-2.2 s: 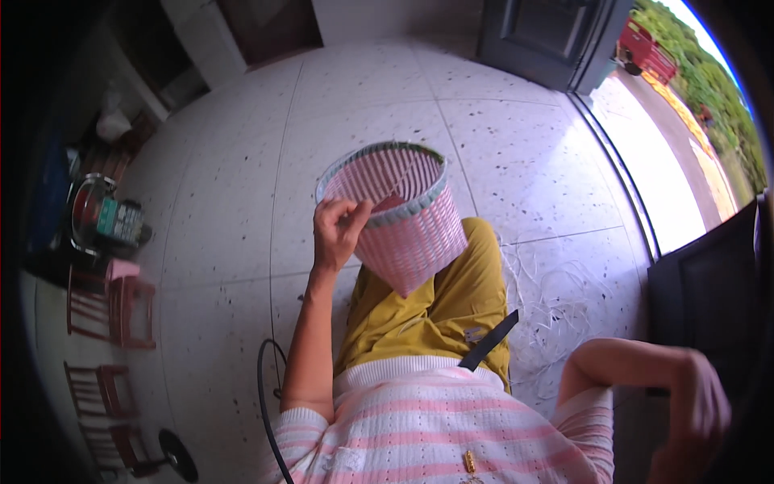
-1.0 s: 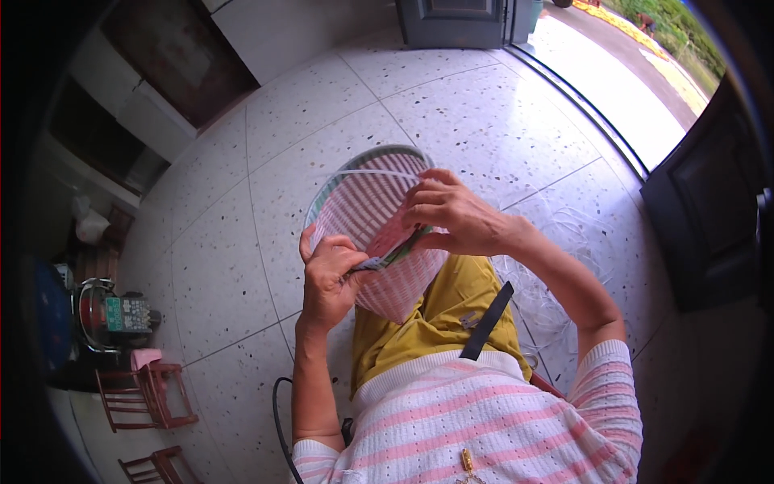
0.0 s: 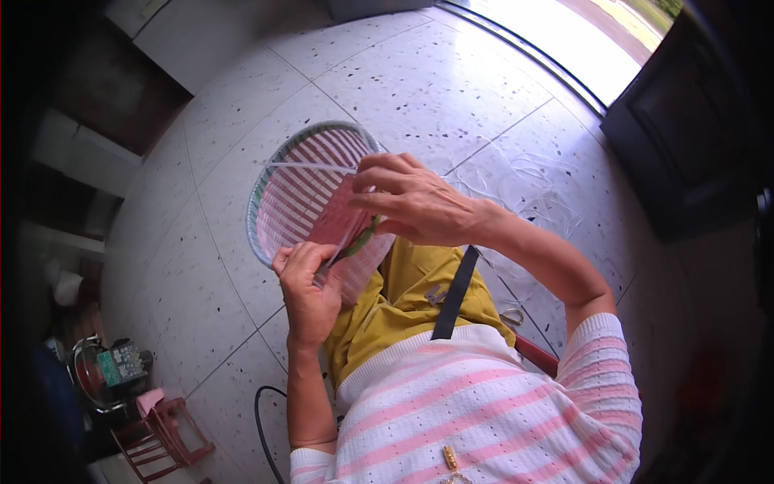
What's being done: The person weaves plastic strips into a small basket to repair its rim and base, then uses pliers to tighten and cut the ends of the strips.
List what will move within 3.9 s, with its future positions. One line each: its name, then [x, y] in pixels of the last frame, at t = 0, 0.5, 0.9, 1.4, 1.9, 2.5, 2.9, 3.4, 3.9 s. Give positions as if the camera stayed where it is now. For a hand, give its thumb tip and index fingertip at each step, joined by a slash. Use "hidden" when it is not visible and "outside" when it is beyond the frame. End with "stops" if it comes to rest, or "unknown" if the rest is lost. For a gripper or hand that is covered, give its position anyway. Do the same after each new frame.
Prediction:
pink and white woven basket: [321, 206] [325, 204] [326, 195] [389, 110] [476, 195] [485, 196] stops
left hand: [344, 264]/[334, 256] [366, 264]/[351, 262] [362, 248]/[354, 250] [335, 188]/[296, 154] [297, 245]/[285, 237] [272, 265]/[265, 269] [261, 283]/[260, 289] [214, 279]/[213, 286] [171, 354]/[187, 350]
right hand: [378, 237]/[349, 211] [392, 243]/[381, 222] [399, 228]/[398, 215] [431, 129]/[434, 124] [472, 214]/[475, 212] [403, 209]/[390, 201] [391, 205]/[390, 206] [355, 255]/[361, 249] [172, 296]/[193, 285]

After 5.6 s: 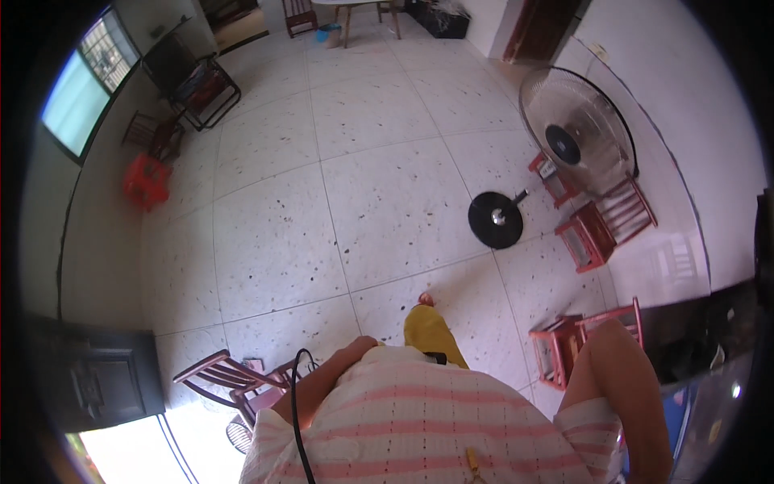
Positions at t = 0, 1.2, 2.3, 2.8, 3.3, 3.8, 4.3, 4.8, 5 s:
yellow and black pliers: hidden outside outside outside outside [391, 3] [370, 29] [342, 50] [330, 59]
left hand: [380, 357]/[380, 354] [397, 147]/[397, 149] [385, 47]/[384, 51] [387, 33]/[386, 38] [401, 20]/[401, 25] [407, 34]/[406, 38] [397, 39]/[396, 43] [387, 60]/[388, 65] [384, 69]/[385, 74]
right hand: outside [492, 7]/[487, 13] [410, 19]/[411, 21] [419, 18]/[422, 18] [417, 14]/[417, 14] [392, 10]/[395, 13] [373, 41]/[377, 40] [344, 66]/[346, 64] [330, 78]/[331, 74]

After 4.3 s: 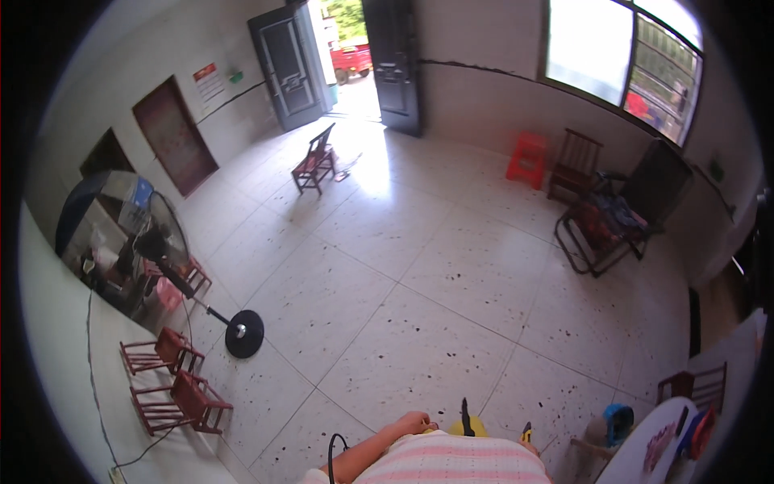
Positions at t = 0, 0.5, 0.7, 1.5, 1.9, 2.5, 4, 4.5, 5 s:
yellow and black pliers: [527, 434] [492, 346] [458, 298] [353, 215] [327, 179] [314, 147] [318, 152] [321, 140] [334, 144]
left hand: [429, 428]/[428, 423] [384, 354]/[383, 355] [365, 328]/[364, 330] [308, 260]/[310, 264] [283, 222]/[283, 227] [258, 196]/[259, 200] [272, 149]/[272, 151] [284, 142]/[285, 142] [297, 143]/[297, 142]
right hand: [516, 439]/[515, 445] [487, 357]/[487, 359] [461, 312]/[461, 312] [367, 230]/[366, 231] [338, 192]/[338, 196] [324, 156]/[327, 162] [314, 158]/[316, 161] [319, 150]/[321, 152] [333, 155]/[339, 156]

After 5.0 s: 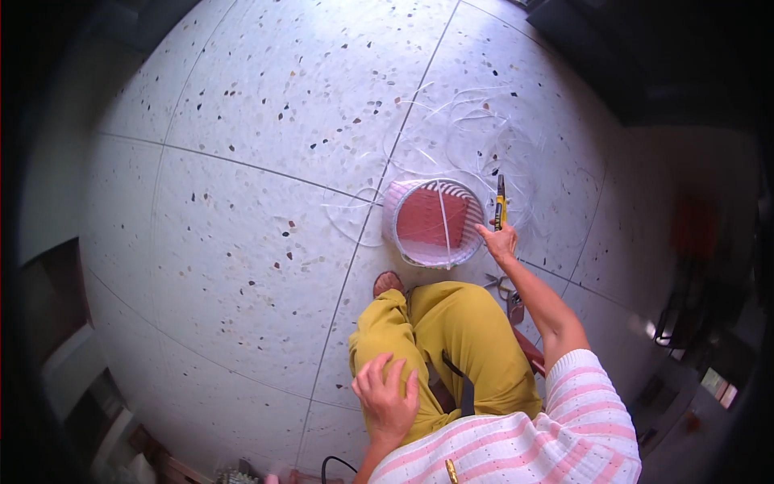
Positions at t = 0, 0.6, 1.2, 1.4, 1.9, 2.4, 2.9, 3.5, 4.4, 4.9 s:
pink and white woven basket: [433, 223] [429, 200] [499, 275] [503, 345] [448, 395] [453, 395] [457, 400] [453, 393] [479, 389] [483, 389]
yellow and black pliers: [499, 209] [492, 193] [579, 266] [577, 292] [597, 321] [558, 406] [545, 412] [542, 408] [551, 407] [551, 417]
left hand: [413, 376]/[402, 364] [454, 357]/[450, 349] [496, 399]/[502, 409] [512, 412]/[507, 417] [486, 426]/[481, 425] [480, 427]/[483, 423] [477, 434]/[481, 427] [463, 445]/[460, 444] [500, 424]/[500, 426] [506, 424]/[499, 427]
right hand: [477, 225]/[493, 223] [481, 207]/[484, 211] [565, 266]/[562, 266] [561, 304]/[561, 300] [581, 348]/[588, 340] [561, 426]/[560, 420] [550, 434]/[546, 427] [549, 430]/[546, 424] [555, 432]/[552, 422] [558, 442]/[552, 427]

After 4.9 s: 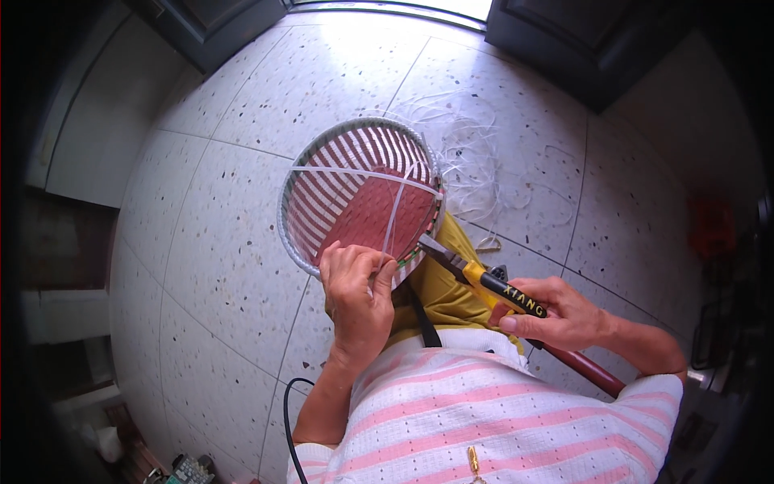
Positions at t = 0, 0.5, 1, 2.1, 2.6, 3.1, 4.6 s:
yellow and black pliers: [476, 275] [463, 268] [453, 276] [451, 283] [452, 280] [455, 281] [458, 263]
left hand: [398, 264]/[388, 267] [403, 259]/[394, 263] [408, 269]/[399, 273] [404, 282]/[394, 284] [405, 281]/[397, 283] [410, 279]/[401, 284] [500, 286]/[500, 269]
right hand: [503, 326]/[500, 324] [487, 313]/[490, 321] [479, 330]/[480, 320] [480, 329]/[484, 314] [487, 325]/[484, 311] [494, 323]/[480, 301] [493, 334]/[485, 308]

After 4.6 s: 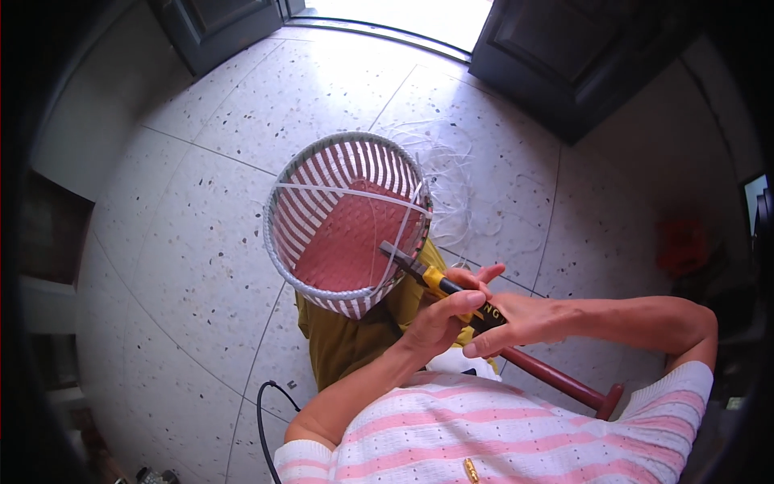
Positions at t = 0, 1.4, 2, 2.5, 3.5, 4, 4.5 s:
yellow and black pliers: [435, 280] [441, 280] [439, 281] [433, 275] [457, 284] [442, 312] [440, 311]
left hand: [477, 301]/[476, 284] [463, 271]/[465, 304] [462, 274]/[454, 308] [453, 267]/[456, 294] [382, 284]/[376, 277] [379, 286]/[375, 281] [371, 288]/[370, 278]
right hand: [469, 348]/[460, 324] [468, 338]/[472, 332] [462, 333]/[460, 324] [451, 322]/[458, 317] [479, 334]/[489, 331] [464, 358]/[478, 357] [457, 356]/[466, 359]

